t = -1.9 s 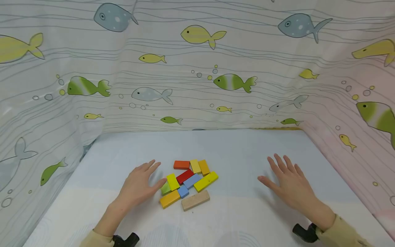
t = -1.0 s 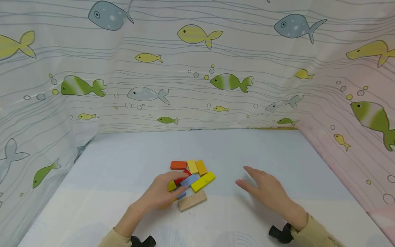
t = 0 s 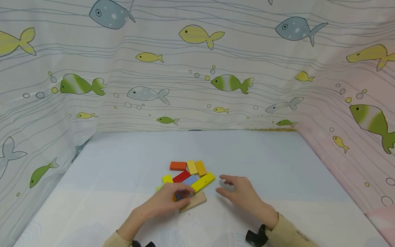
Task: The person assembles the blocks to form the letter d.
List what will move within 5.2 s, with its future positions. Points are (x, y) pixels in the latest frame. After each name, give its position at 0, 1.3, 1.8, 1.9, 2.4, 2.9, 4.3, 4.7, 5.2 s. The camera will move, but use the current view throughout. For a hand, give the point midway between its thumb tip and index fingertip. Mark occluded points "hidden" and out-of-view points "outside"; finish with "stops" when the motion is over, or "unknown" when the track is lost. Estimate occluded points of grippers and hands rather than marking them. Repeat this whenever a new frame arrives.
long plain wooden block: (194, 202) (199, 208) (200, 209) (200, 211) (201, 213) (201, 213) (207, 207) (210, 209) (221, 208)
long bright yellow block: (203, 183) (204, 181) (204, 181) (203, 181) (203, 181) (203, 181) (212, 178) (217, 178) (227, 176)
left hand: (189, 199) (196, 213) (195, 214) (195, 214) (196, 216) (196, 215) (203, 213) (207, 214) (217, 213)
right hand: (214, 185) (205, 182) (204, 182) (204, 182) (201, 183) (199, 183) (210, 179) (215, 179) (224, 177)

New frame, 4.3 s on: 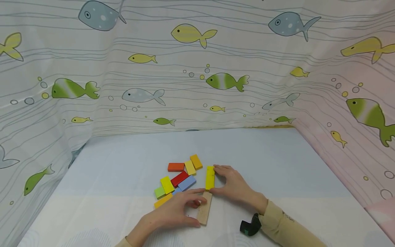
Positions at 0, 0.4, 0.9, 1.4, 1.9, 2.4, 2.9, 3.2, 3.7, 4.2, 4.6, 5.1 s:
long plain wooden block: (205, 208) (208, 209) (218, 208) (229, 205) (237, 203) (242, 200) stops
long bright yellow block: (210, 178) (215, 178) (224, 175) (232, 174) (237, 172) stops
left hand: (201, 214) (204, 215) (215, 213) (226, 210) (236, 206) (239, 202) stops
right hand: (207, 180) (213, 179) (222, 176) (229, 175) (235, 173) (236, 173) (237, 172) (237, 172) (237, 172) (237, 172) (236, 174) (237, 180)

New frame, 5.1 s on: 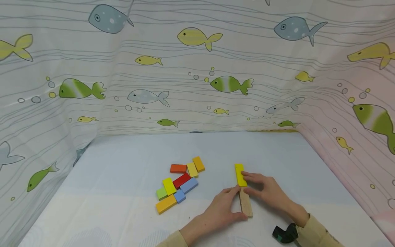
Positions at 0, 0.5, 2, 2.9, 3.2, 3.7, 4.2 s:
left hand: (241, 202) (242, 202) (241, 202) (204, 172) (195, 169) (188, 168) (188, 169)

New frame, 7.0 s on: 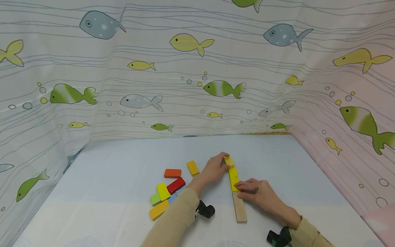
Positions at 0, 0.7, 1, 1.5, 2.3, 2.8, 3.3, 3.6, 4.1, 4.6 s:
left hand: (227, 162) (228, 162) (227, 162) (227, 161) (227, 161) (223, 167) (220, 184) (212, 180) (205, 176) (189, 167)

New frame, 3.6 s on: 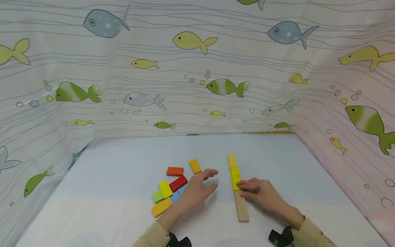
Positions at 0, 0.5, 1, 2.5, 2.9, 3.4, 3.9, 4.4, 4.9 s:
left hand: (214, 179) (207, 174) (191, 165) (177, 166) stops

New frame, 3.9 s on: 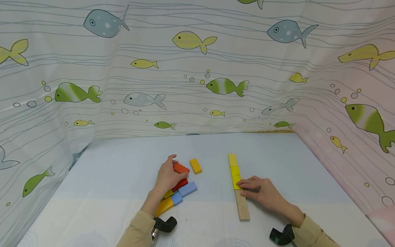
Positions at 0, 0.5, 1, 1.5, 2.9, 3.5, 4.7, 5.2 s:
short red-orange block: (181, 169) (181, 168) (181, 167) (182, 165) (216, 156) (226, 150) (232, 148) (232, 147)
left hand: (177, 165) (178, 165) (179, 165) (179, 163) (212, 156) (222, 150) (228, 147) (227, 147)

